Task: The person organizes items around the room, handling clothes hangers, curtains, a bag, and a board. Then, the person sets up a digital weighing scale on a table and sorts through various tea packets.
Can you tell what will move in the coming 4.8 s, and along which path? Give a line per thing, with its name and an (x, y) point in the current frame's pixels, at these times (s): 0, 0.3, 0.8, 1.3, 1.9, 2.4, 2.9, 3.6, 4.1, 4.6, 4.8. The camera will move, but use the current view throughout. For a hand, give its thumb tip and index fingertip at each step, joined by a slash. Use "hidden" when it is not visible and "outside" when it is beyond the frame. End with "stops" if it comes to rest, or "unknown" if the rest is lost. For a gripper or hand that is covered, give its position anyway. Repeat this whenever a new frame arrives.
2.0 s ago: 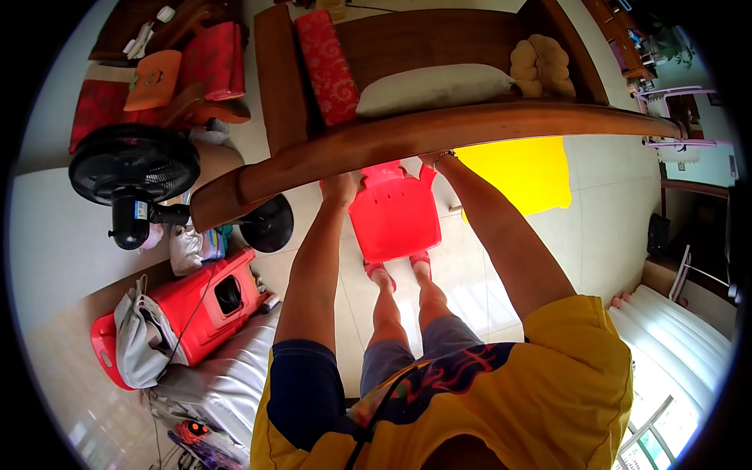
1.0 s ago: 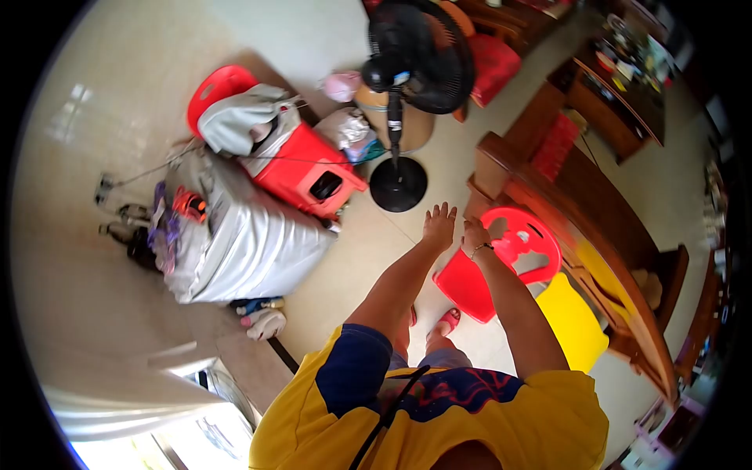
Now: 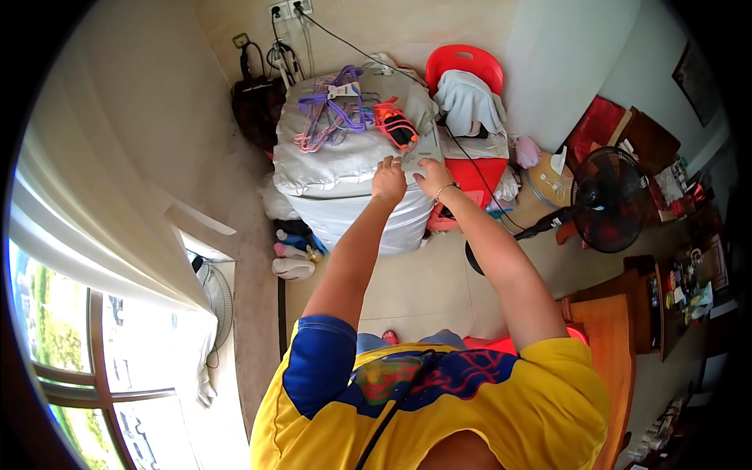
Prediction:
pack of purple hangers: (337, 102) (337, 102) (341, 97) (340, 88) (274, 98) (235, 145) (249, 150) (270, 173) (276, 178) (264, 165) (261, 159)
left hand: (401, 174)/(399, 159) (344, 130)/(339, 125) (350, 109)/(336, 118) (343, 104)/(334, 108) (274, 115)/(269, 119) (236, 164)/(233, 170) (248, 174)/(247, 177) (270, 192)/(268, 192) (278, 199)/(275, 198) (266, 188)/(265, 187) (253, 167)/(252, 167)
right hand: (416, 177)/(421, 166) (369, 126)/(375, 119) (358, 110)/(366, 108) (353, 105)/(362, 105) (286, 114)/(295, 112) (247, 165)/(251, 163) (257, 174)/(260, 173) (280, 194)/(283, 194) (284, 199)/(289, 197) (267, 191)/(270, 187) (251, 175)/(255, 168)

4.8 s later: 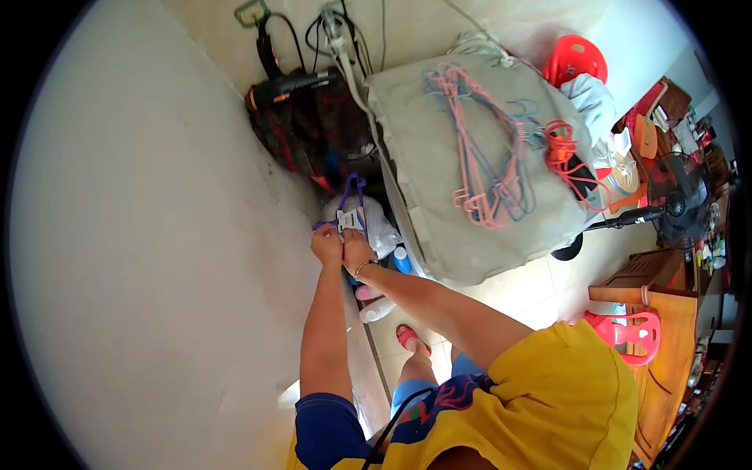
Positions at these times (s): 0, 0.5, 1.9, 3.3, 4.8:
bunch of pink and blue wire hangers: (485, 147) (485, 147) (501, 147) (495, 143) (389, 159)
left hand: (333, 229)/(329, 227) (429, 136)/(423, 132) (525, 115)/(521, 125) (501, 150)/(488, 156) (391, 189)/(376, 194)
right hand: (343, 249)/(345, 235) (457, 167)/(458, 155) (597, 130)/(598, 125) (529, 141)/(530, 172) (417, 191)/(418, 194)

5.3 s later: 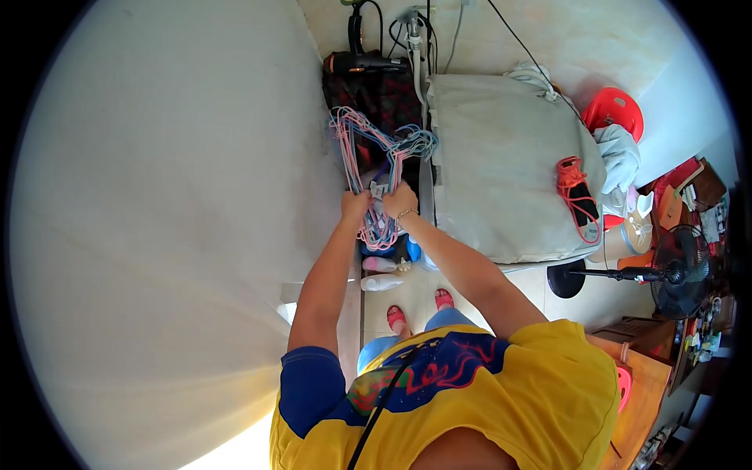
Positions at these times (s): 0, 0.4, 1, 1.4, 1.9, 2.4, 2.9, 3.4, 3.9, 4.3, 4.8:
bunch of pink and blue wire hangers: (374, 174) (374, 195) (378, 202) stops
left hand: (369, 193)/(370, 196) (365, 208)/(365, 212) (372, 210)/(370, 213) (378, 209)/(369, 201) (377, 210)/(361, 205) (373, 208)/(357, 206) (389, 213)/(378, 207) (497, 216)/(491, 197) (546, 237)/(551, 222) (575, 255)/(579, 235) (570, 252)/(573, 245)
right hand: (386, 193)/(396, 193) (381, 209)/(389, 208) (385, 211)/(393, 211) (383, 213)/(395, 206) (378, 208)/(403, 205) (380, 213)/(405, 210) (387, 235)/(398, 214) (489, 241)/(503, 220) (571, 225)/(589, 208) (576, 211)/(596, 194) (578, 211)/(594, 194)

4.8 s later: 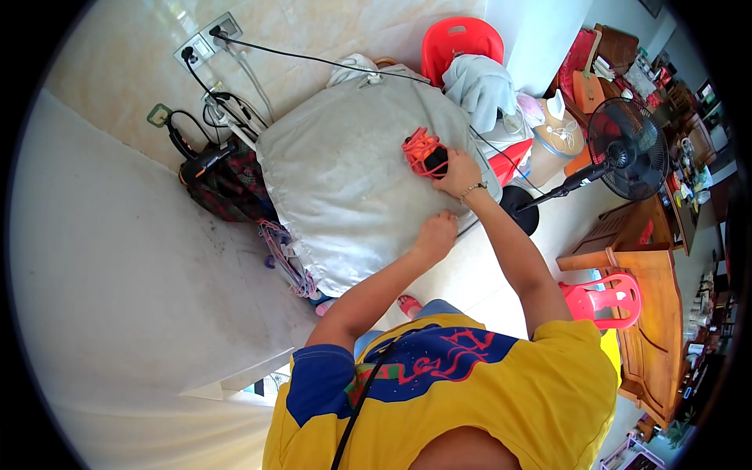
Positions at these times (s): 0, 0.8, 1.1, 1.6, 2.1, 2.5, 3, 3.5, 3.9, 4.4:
black device with orange cord: (429, 155) (330, 198) (285, 271) (311, 385) (351, 444) (353, 462) stops
left hand: (451, 229)/(452, 220) (319, 218)/(332, 202) (280, 295)/(287, 276) (309, 406)/(313, 392) (354, 455)/(352, 446) outside/(356, 466) outside/(357, 467) outside (351, 460)/(359, 460) (322, 399)/(322, 397)
right hand: (439, 183)/(450, 153) (335, 229)/(331, 207) (293, 303)/(283, 282) (324, 412)/(311, 393) (362, 459)/(346, 450) outside/(343, 469) (358, 469)/outside outside (346, 465)/(327, 465) (322, 402)/(307, 394)

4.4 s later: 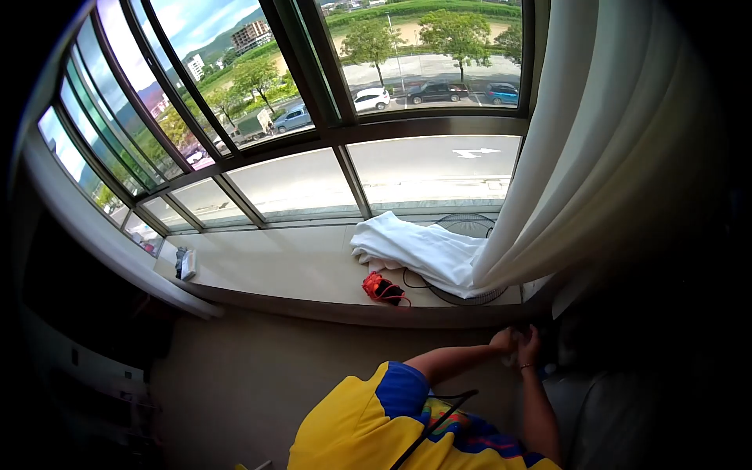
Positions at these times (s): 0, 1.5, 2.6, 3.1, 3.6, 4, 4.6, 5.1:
silver washing machine cover: (611, 417) (625, 418) (629, 420) (626, 428) (625, 426) (625, 425) (624, 435) (628, 435)
left hand: (521, 337)/(515, 332) (591, 417)/(601, 410) (602, 431)/(611, 427) (599, 446)/(614, 436) outside outside outside (608, 394)/(613, 375)
right hand: (518, 335)/(530, 324) (608, 415)/(618, 416) (622, 461)/(625, 469) outside outside outside unknown

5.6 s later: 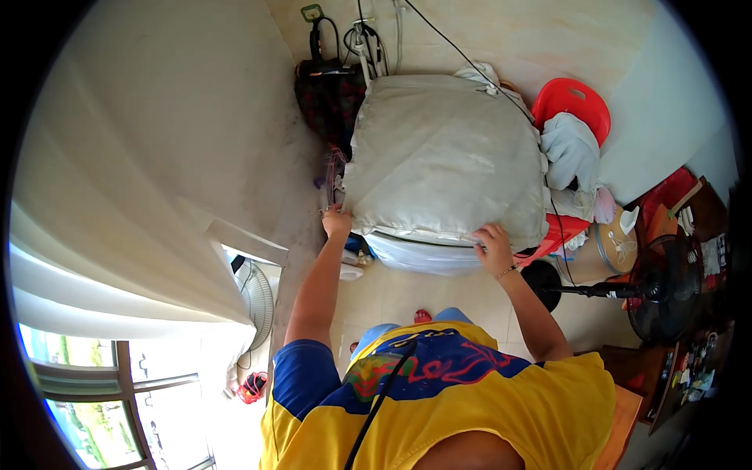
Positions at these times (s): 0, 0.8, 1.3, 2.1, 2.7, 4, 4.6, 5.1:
silver washing machine cover: (447, 159) (441, 182) stops
white curtain: (129, 264) (129, 264) (150, 268) (176, 237) (177, 211) (197, 262) (289, 193) (279, 175)
left hand: (348, 212)/(340, 207) (308, 284)/(282, 280) (242, 349)/(216, 350) (234, 340)/(201, 331) (178, 330)/(159, 322) (134, 320)/(137, 313) (285, 278)/(284, 279) (287, 242)/(282, 245)
right hand: (478, 245)/(476, 236) (360, 280)/(354, 270) (284, 331)/(271, 309) (242, 332)/(233, 309) (176, 303)/(169, 310) (78, 278)/(80, 276) (243, 251)/(247, 237) (251, 226)/(260, 215)

